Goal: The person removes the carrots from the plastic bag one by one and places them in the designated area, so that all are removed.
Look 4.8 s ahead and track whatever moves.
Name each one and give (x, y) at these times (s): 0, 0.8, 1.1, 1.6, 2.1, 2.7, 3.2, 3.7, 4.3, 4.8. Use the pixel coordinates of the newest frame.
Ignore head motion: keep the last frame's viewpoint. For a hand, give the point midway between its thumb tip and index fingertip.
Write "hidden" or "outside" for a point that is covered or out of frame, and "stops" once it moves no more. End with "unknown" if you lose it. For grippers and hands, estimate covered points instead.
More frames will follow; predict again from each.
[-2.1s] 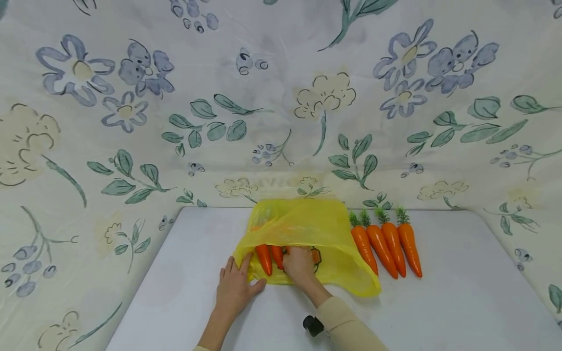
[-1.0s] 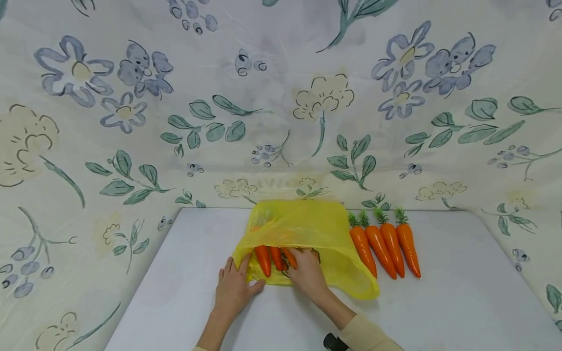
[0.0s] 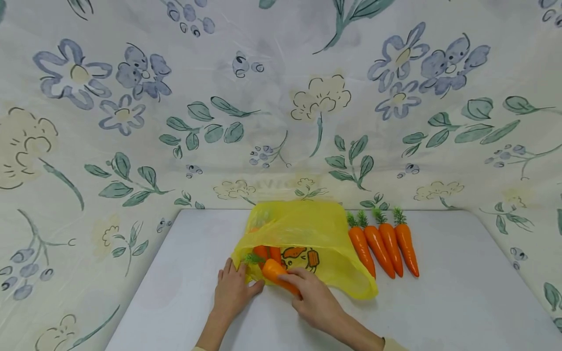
light orange toy carrot: (280, 276) (317, 237) (351, 218) (402, 218) (420, 230) (421, 241) stops
right hand: (273, 286) (307, 246) (339, 227) (388, 226) (404, 237) (406, 248) (403, 251) (402, 249) (377, 237) (346, 237)

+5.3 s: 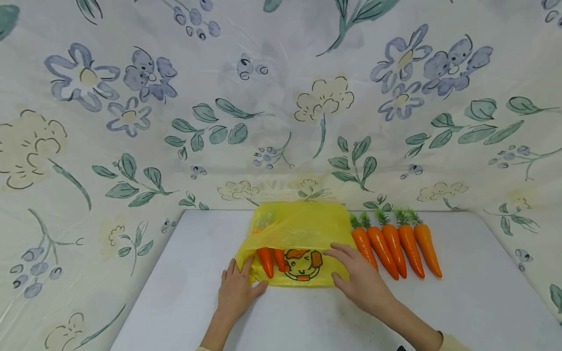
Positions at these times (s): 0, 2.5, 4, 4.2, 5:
orange toy carrot: (278, 256) (277, 253) hidden (290, 250) (296, 256)
right hand: (313, 262) (267, 257) unknown

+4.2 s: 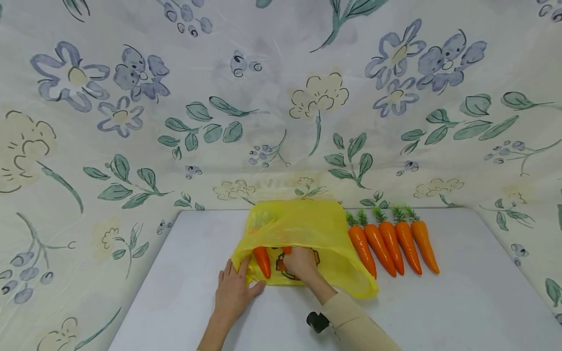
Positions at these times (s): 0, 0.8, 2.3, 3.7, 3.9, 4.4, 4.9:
orange toy carrot: (287, 250) (293, 255) (287, 285) (379, 216) (394, 215) (425, 226) (438, 236)
right hand: (274, 248) (281, 253) (274, 290) (368, 217) (383, 217) (413, 227) (425, 238)

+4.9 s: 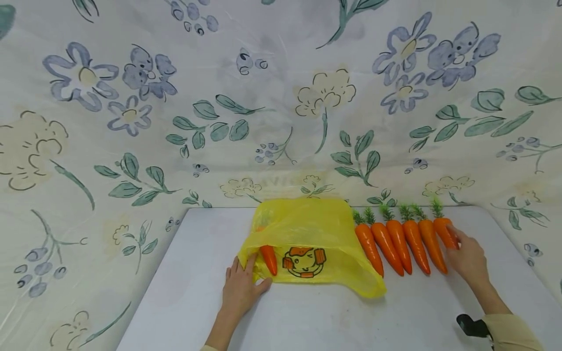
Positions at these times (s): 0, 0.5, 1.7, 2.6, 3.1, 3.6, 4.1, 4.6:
orange toy carrot: (447, 235) (447, 241) (453, 247) stops
right hand: (434, 237) (430, 243) (436, 243) (402, 224) (362, 225) (326, 234) (291, 261) (270, 262)

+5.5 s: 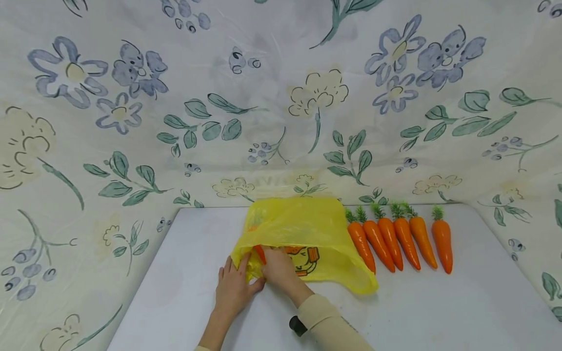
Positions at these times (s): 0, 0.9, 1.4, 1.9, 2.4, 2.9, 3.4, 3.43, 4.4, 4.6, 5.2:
orange toy carrot: (260, 253) (263, 251) (267, 253) (275, 255) (284, 257) (291, 265) (287, 274) (286, 275) (288, 256) (301, 242) (369, 211)
right hand: (249, 254) (254, 252) (260, 257) (268, 257) (277, 260) (286, 271) (283, 281) (282, 282) (284, 263) (297, 249) (364, 220)

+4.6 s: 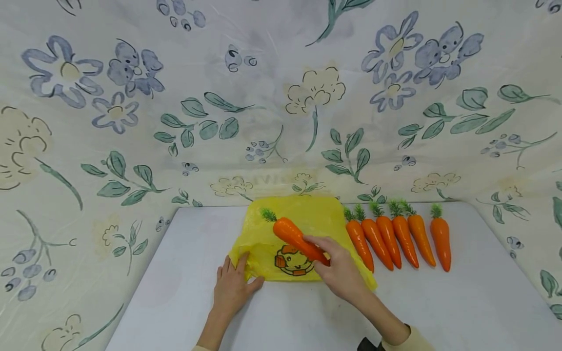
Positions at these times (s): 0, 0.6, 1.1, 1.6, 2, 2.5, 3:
orange toy carrot: (299, 241) (367, 210) (443, 208) (466, 226) (451, 236) stops
right hand: (295, 248) (362, 218) (435, 219) (459, 236) (443, 245) stops

